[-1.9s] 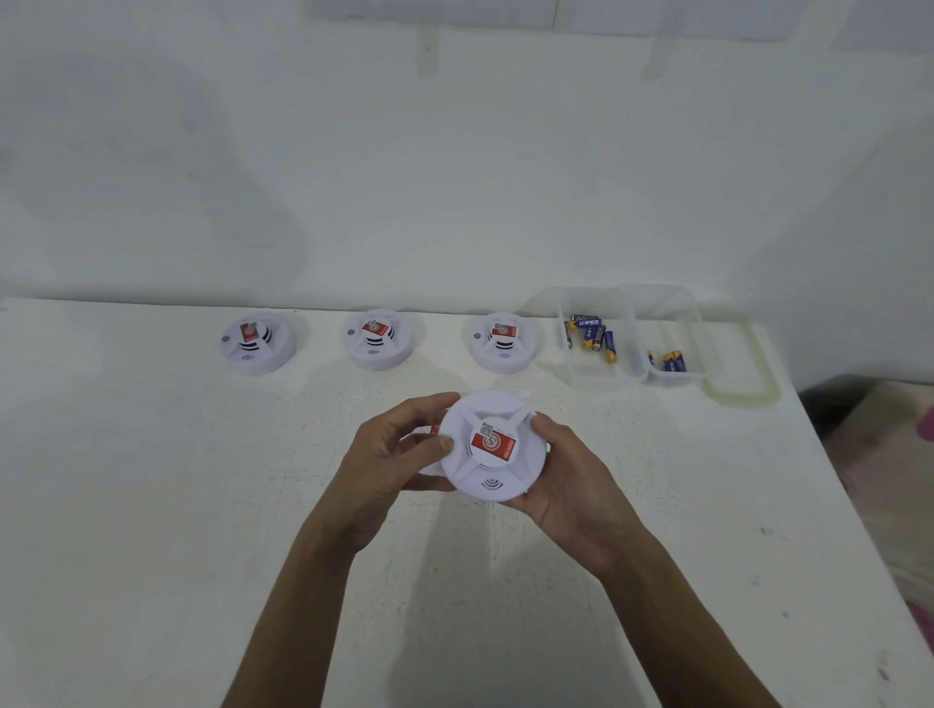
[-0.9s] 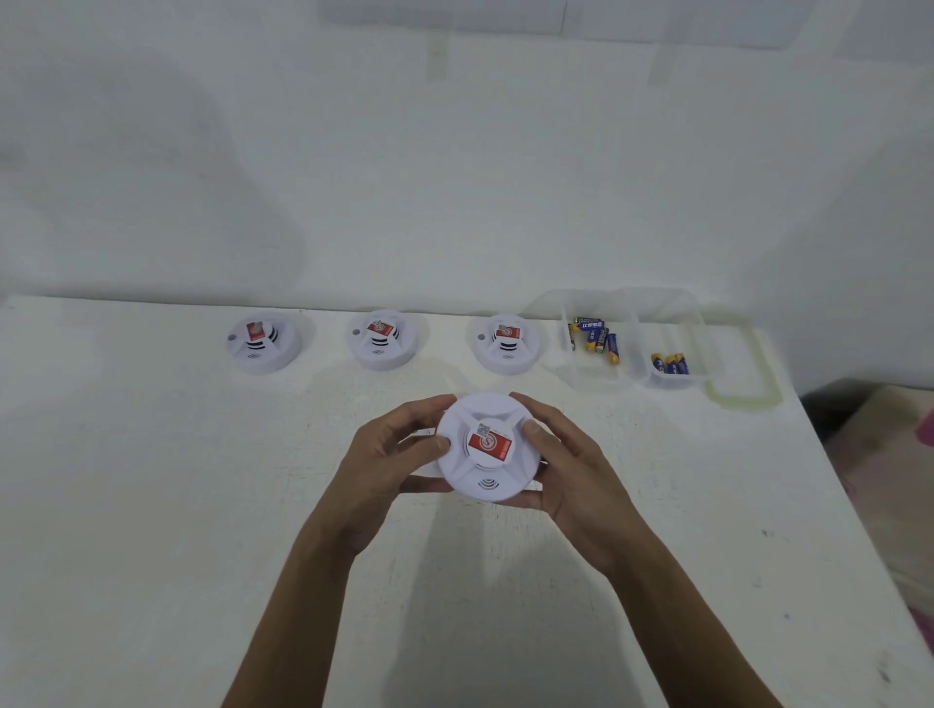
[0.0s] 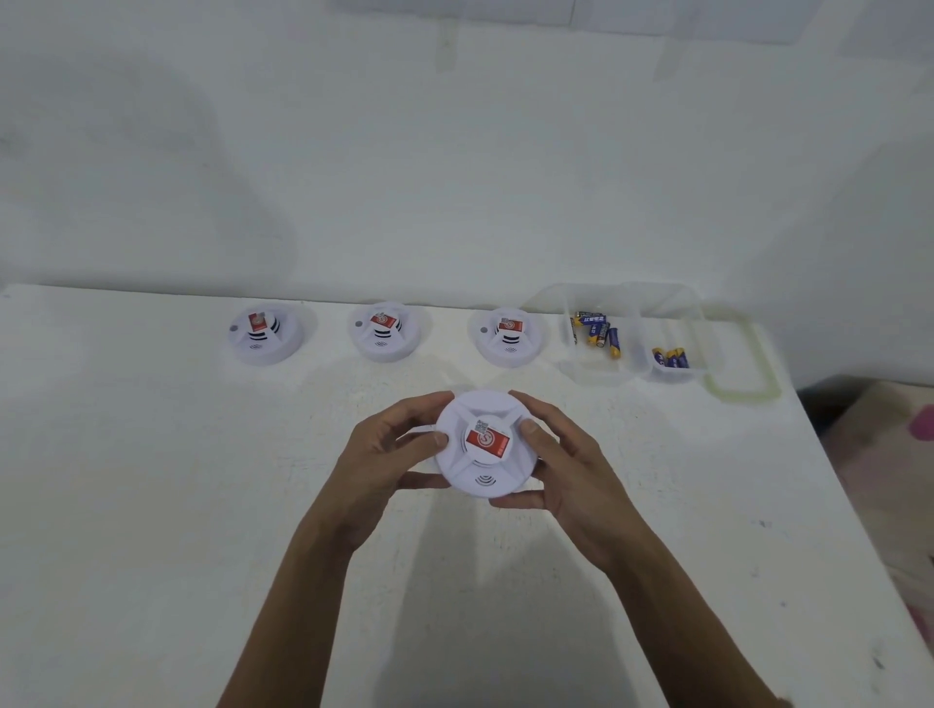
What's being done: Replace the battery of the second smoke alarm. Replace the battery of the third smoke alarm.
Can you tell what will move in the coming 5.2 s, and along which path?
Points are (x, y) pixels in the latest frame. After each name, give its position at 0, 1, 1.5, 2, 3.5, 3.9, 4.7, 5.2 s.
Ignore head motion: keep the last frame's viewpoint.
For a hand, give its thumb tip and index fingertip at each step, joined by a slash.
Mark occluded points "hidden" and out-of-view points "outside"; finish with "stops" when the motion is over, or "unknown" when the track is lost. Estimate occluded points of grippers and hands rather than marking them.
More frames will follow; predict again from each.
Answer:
white round smoke alarm: (486, 442) (398, 431) (350, 424) (319, 409) (314, 424) stops
white round smoke alarm: (508, 336) (508, 336) (508, 336) (508, 336) (508, 336) (508, 336) (511, 341) (510, 376)
left hand: (447, 432)/(455, 400) (348, 423)/(364, 394) (296, 420)/(315, 392) (276, 408)/(284, 387) (352, 360)/(364, 342) (461, 337)/(462, 320) (494, 317)/(484, 326) (513, 333)/(521, 350)
right hand: (521, 428)/(508, 398) (437, 414)/(431, 401) (391, 415)/(391, 407) (355, 412)/(353, 391) (469, 354)/(463, 341) (523, 351)/(544, 330) (536, 348)/(544, 340) (549, 388)/(537, 368)

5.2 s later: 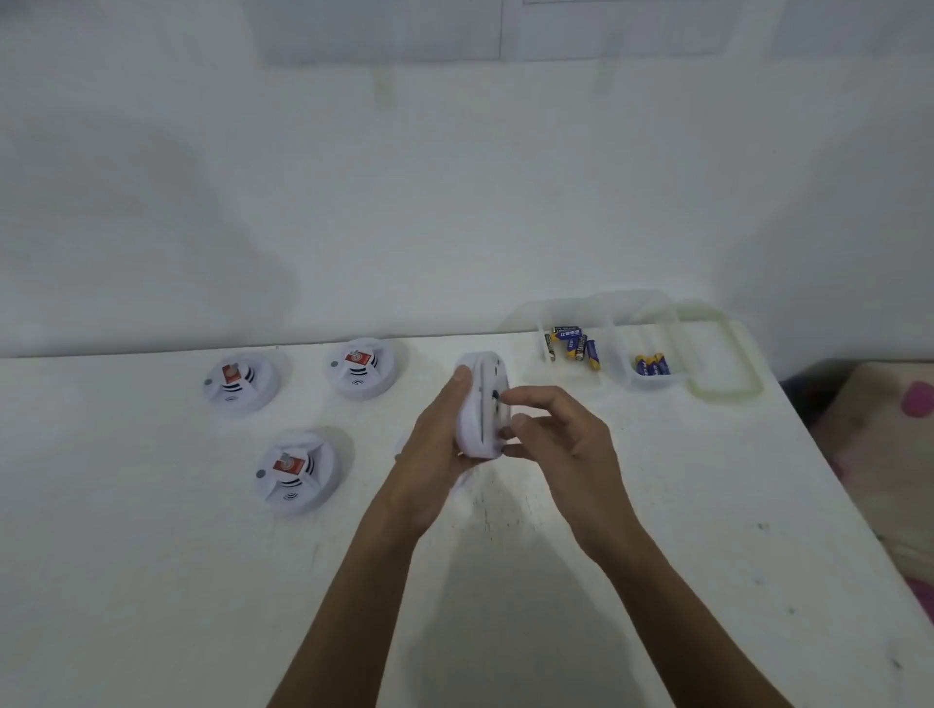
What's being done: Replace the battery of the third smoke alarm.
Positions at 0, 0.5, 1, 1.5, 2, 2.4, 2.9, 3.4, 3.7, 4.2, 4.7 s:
white round smoke alarm: (482, 406) (425, 445) (386, 455) (383, 461) (373, 460) (366, 459) (376, 460) (373, 460) (375, 467) (376, 472) (381, 474)
white plastic mounting plate: (496, 406) (393, 446) (332, 464) (325, 475) (314, 477) (299, 480) (306, 478) (443, 475) (491, 518) (504, 517) hidden
black AA battery: hidden hidden hidden hidden hidden hidden hidden (363, 441) (366, 451) (367, 457) (373, 459)
left hand: (474, 367)/(491, 378) (381, 405)/(456, 404) (336, 442)/(408, 422) (331, 439)/(389, 426) (307, 474)/(382, 437) (313, 456)/(384, 427) (330, 446)/(399, 429) (328, 432)/(411, 429) (327, 436)/(415, 434) (326, 441)/(418, 440) (339, 444)/(417, 435)
right hand: (519, 416)/(505, 398) (400, 464)/(455, 410) (333, 481)/(420, 416) (335, 490)/(407, 419) (327, 494)/(399, 415) (321, 493)/(384, 410) (349, 458)/(394, 429) (482, 441)/(495, 458) (503, 488)/(508, 507) (512, 523)/(513, 538) (430, 470)/(413, 470)

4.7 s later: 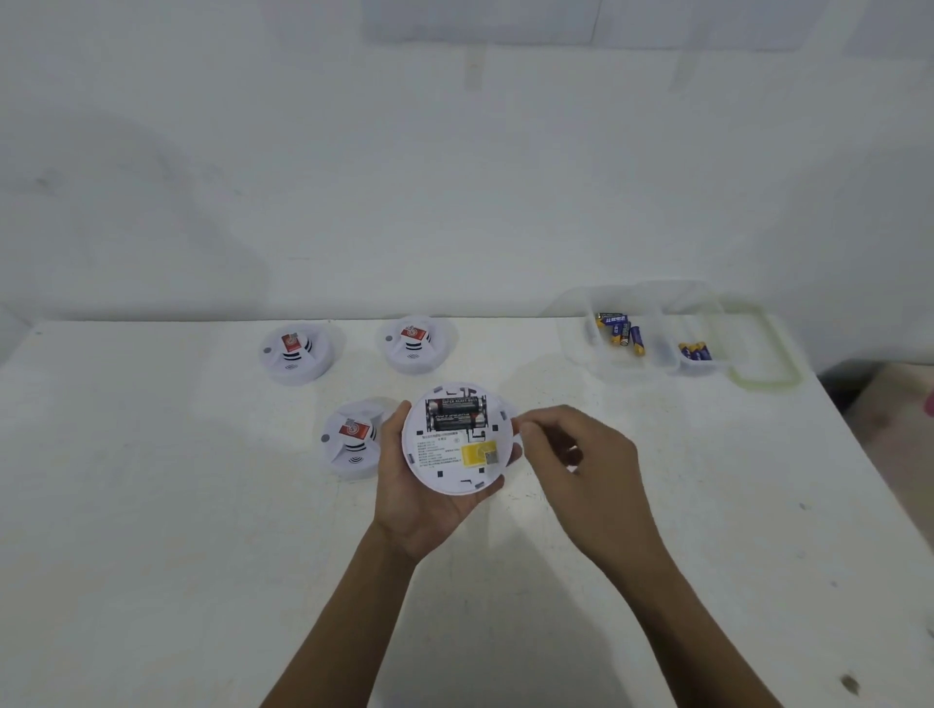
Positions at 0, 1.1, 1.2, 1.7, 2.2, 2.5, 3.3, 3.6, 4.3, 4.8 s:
white round smoke alarm: (457, 438) (465, 435) (469, 438) (468, 441) (474, 447) (483, 457) (472, 447) (479, 444) (499, 401) (495, 405)
black AA battery: (457, 420) (462, 419) (467, 422) (512, 412) hidden hidden (565, 388) (625, 370) hidden hidden
black AA battery: (455, 404) (462, 403) (467, 406) (470, 409) hidden hidden (539, 395) (637, 345) hidden hidden
left hand: (429, 404)/(494, 402) (433, 411)/(492, 398) (439, 412)/(497, 401) (440, 406)/(496, 399) (434, 412)/(486, 399) (421, 442)/(450, 408) (444, 407)/(502, 409) (451, 408)/(513, 414) (466, 365)/(529, 375) (471, 371)/(528, 383)
right hand: (526, 428)/(510, 426) (488, 395)/(497, 410) (488, 394)/(504, 412) (499, 410)/(505, 405) (476, 430)/(455, 415) (481, 434)/(453, 421) (533, 393)/(528, 375) (617, 356)/(608, 344) (675, 331)/(670, 326) (677, 321)/(670, 321)

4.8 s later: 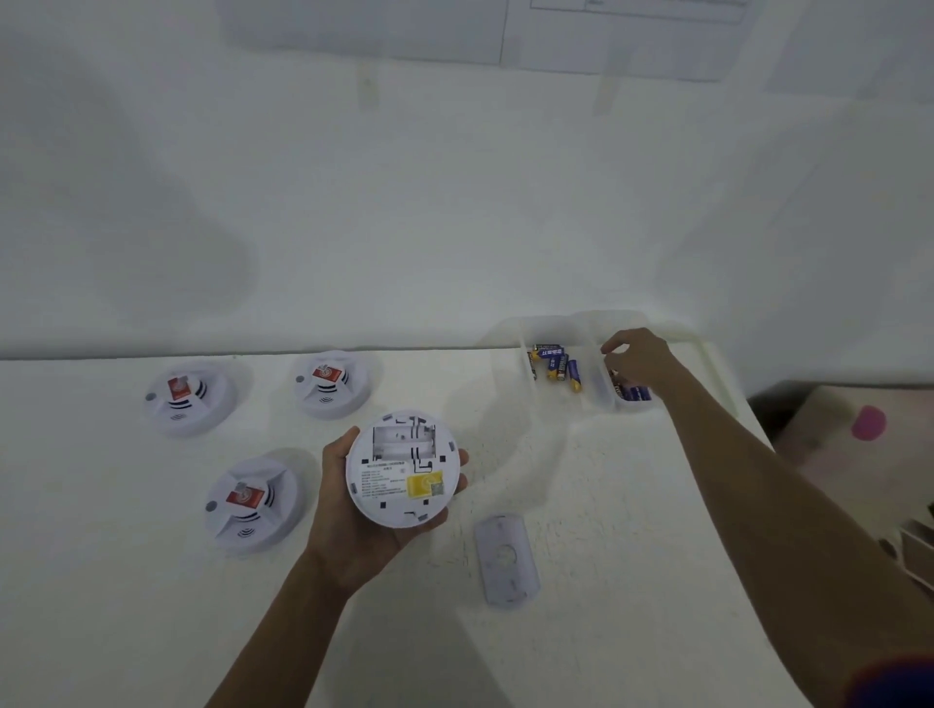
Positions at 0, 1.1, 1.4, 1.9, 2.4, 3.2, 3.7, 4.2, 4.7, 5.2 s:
white round smoke alarm: (403, 469) (389, 468) (387, 467) (379, 466) (386, 471) (346, 531) (361, 519) (332, 541) (329, 532) (320, 519)
blue and yellow AA battery: hidden hidden hidden hidden (529, 330) (402, 482) (369, 488) (333, 495) (327, 486) (316, 477)
blue and yellow AA battery: hidden hidden hidden hidden (556, 363) (449, 486) hidden hidden hidden (335, 490)
left hand: (374, 431)/(444, 439) (364, 434)/(438, 437) (360, 434)/(432, 436) (349, 435)/(425, 435) (358, 433)/(436, 438) (296, 498)/(389, 478) (309, 503)/(368, 477) (276, 521)/(354, 483) (266, 510)/(357, 468) (261, 496)/(349, 457)
right hand: (612, 356)/(606, 355) (560, 375)/(562, 338) (569, 344)/(562, 338) (562, 358)/(560, 354) (535, 335)/(532, 320) (412, 478)/(412, 454) (329, 518)/(327, 484) (304, 535)/(313, 494) (364, 506)/(299, 458) (340, 493)/(333, 471)

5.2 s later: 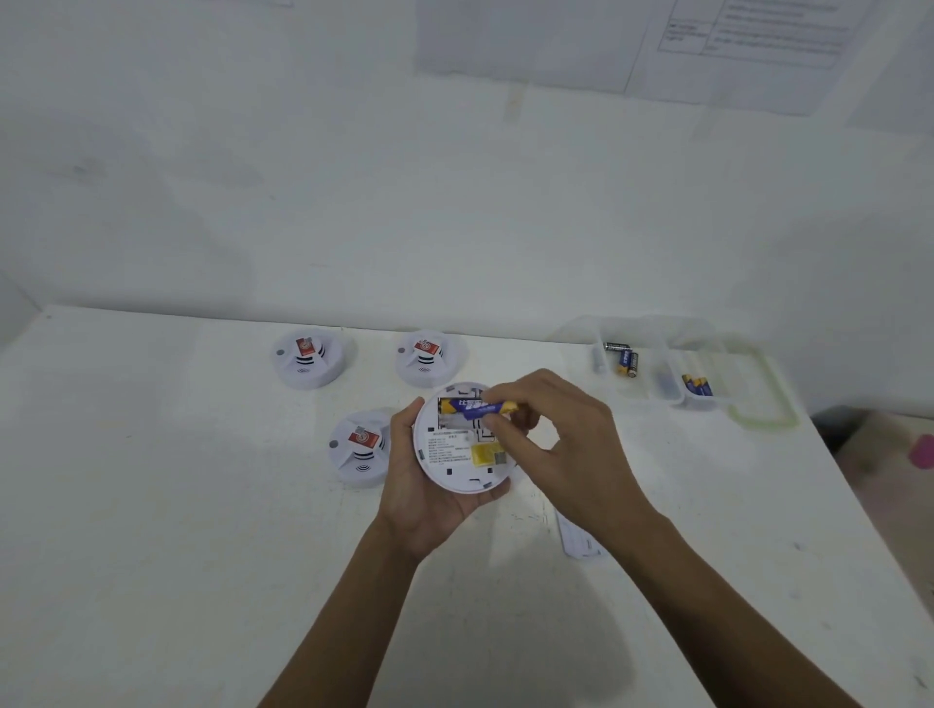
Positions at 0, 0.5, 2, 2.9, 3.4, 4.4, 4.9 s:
white round smoke alarm: (466, 438) (465, 434) (465, 443) (475, 449) (479, 451) (486, 448) (486, 446)
white plastic mounting plate: (578, 528) (578, 528) (578, 528) (584, 464) (523, 440) (487, 444) (485, 445)
blue and yellow AA battery: (464, 404) (465, 402) (466, 412) (476, 419) (479, 419) hidden hidden
blue and yellow AA battery: (489, 410) (483, 414) (465, 428) (475, 435) (476, 434) hidden hidden
left hand: (432, 409)/(483, 396) (432, 408)/(485, 396) (449, 409)/(516, 417) (464, 416)/(524, 429) (449, 421)/(496, 414) (438, 419)/(499, 413) unknown
right hand: (493, 412)/(488, 396) (497, 417)/(502, 405) (567, 446)/(561, 430) (572, 447)/(576, 483) (493, 446)/(525, 415) (452, 454)/(491, 426) (460, 452)/(475, 422)

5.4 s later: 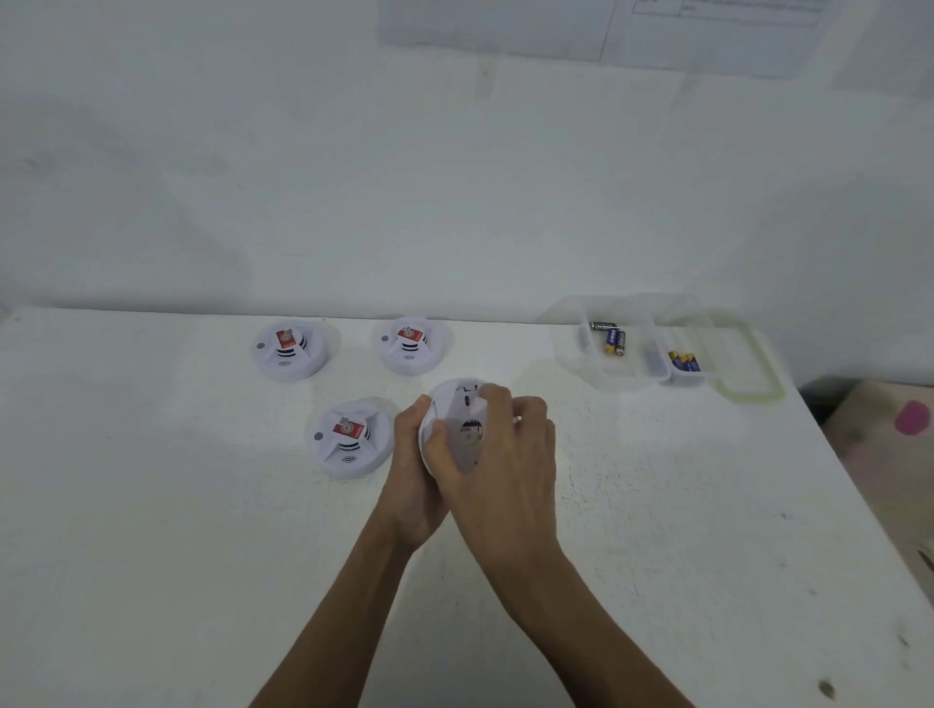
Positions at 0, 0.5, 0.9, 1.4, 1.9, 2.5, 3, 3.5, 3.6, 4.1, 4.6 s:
white round smoke alarm: (468, 431) (474, 424) (475, 423) (465, 410) (490, 396) (494, 404) stops
white plastic mounting plate: (471, 431) (476, 426) (479, 426) (482, 407) hidden hidden hidden hidden hidden hidden hidden
left hand: (419, 406)/(471, 400) (430, 404)/(483, 405) (439, 394)/(484, 393) (459, 383)/(468, 381) (447, 382)/(450, 356) (451, 395)/(454, 361) (450, 400)/(456, 365) (451, 402)/(457, 367) (451, 401)/(457, 368) (444, 392)/(458, 369) (408, 361)/(455, 368)
right hand: (429, 417)/(474, 387) (435, 412)/(485, 392) (446, 409)/(489, 404) (465, 402)/(481, 379) (530, 376)/(496, 375) (538, 378)/(497, 368) (534, 382)/(494, 371) stops

